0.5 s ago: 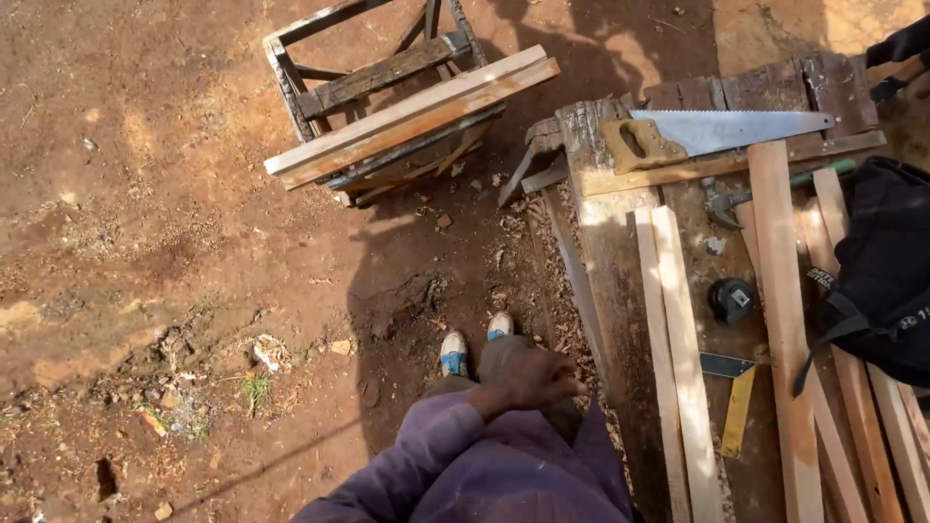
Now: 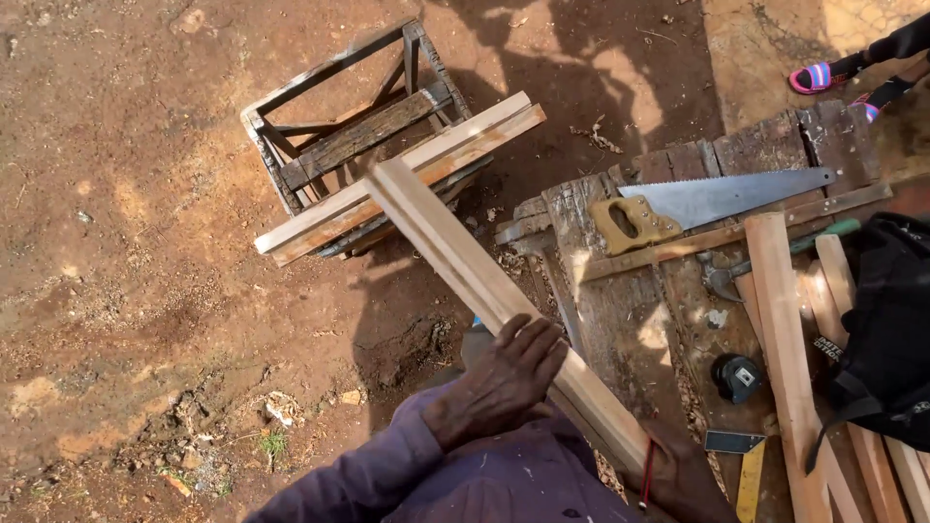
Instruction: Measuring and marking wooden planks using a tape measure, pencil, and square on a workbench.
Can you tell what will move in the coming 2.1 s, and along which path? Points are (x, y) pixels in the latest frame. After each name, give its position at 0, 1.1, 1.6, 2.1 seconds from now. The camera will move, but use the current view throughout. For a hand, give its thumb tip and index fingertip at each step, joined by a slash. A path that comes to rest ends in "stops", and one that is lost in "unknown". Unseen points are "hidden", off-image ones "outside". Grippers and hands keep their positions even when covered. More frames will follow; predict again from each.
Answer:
pair of pale wooden planks: (516, 323) (362, 135) (377, 142) (362, 142)
left hand: (560, 395)/(566, 358) (371, 152)/(364, 133) (387, 156)/(378, 140) (384, 154)/(373, 127)

